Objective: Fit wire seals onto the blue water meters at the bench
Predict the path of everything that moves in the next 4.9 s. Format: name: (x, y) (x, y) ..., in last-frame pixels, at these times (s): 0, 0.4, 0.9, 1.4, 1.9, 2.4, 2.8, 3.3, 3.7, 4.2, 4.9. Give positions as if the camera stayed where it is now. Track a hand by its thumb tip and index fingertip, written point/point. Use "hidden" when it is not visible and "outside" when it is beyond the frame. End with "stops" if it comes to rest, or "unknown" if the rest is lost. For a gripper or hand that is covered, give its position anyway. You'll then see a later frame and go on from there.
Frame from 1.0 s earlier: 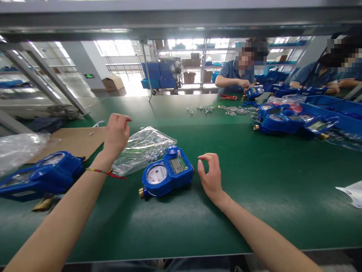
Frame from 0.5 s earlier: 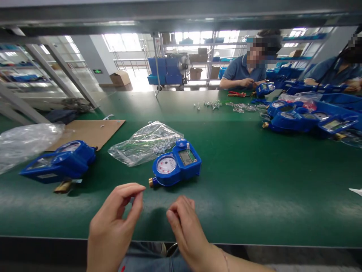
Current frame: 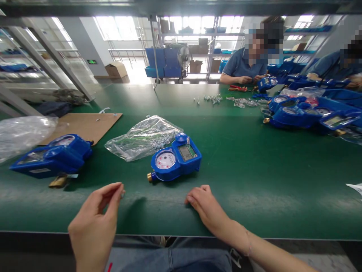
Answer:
small clear-blue plastic seal: (123, 193) (178, 194) hidden hidden hidden hidden (191, 198) (191, 198) (191, 199) (191, 199) (197, 194)
thin green sealing wire: hidden hidden (196, 169) (200, 170) (203, 171) (195, 173) stops
left hand: (132, 192)/(130, 184) (178, 195)/(179, 198) (180, 162)/(181, 162) (186, 161)/(189, 157) (195, 180)/(196, 174) (183, 191)/(181, 188) (189, 194)/(192, 195) (190, 194)/(193, 194) (188, 194)/(192, 194) (190, 194)/(193, 194) (203, 193)/(199, 200)
right hand: (186, 197)/(183, 207) (194, 185)/(192, 196) (213, 159)/(207, 167) (209, 164)/(206, 168) (210, 174)/(209, 172) (205, 194)/(207, 194) (204, 189)/(208, 190) (203, 188)/(207, 190) (204, 188)/(207, 190) (202, 189)/(205, 191) (201, 191)/(201, 192)

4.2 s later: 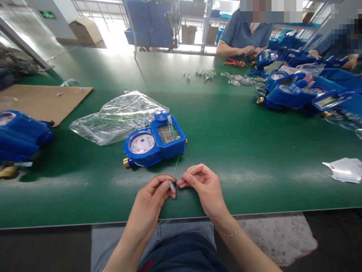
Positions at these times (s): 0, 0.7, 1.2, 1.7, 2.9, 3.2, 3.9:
small clear-blue plastic seal: (172, 186) (179, 180) (179, 176) hidden (184, 166) (186, 163) (183, 160)
thin green sealing wire: (180, 157) (180, 159) (180, 165) hidden (182, 158) (183, 157) (185, 148)
left hand: (171, 180)/(175, 180) (185, 179)/(181, 185) (185, 173)/(182, 180) (185, 169)/(181, 175) (183, 161)/(182, 167) (185, 159)/(185, 162) (168, 167)/(167, 166)
right hand: (184, 175)/(188, 176) (182, 177)/(184, 177) (183, 174)/(188, 182) (186, 169)/(190, 182) (184, 168)/(189, 176) (188, 162)/(192, 172) (189, 129)/(186, 137)

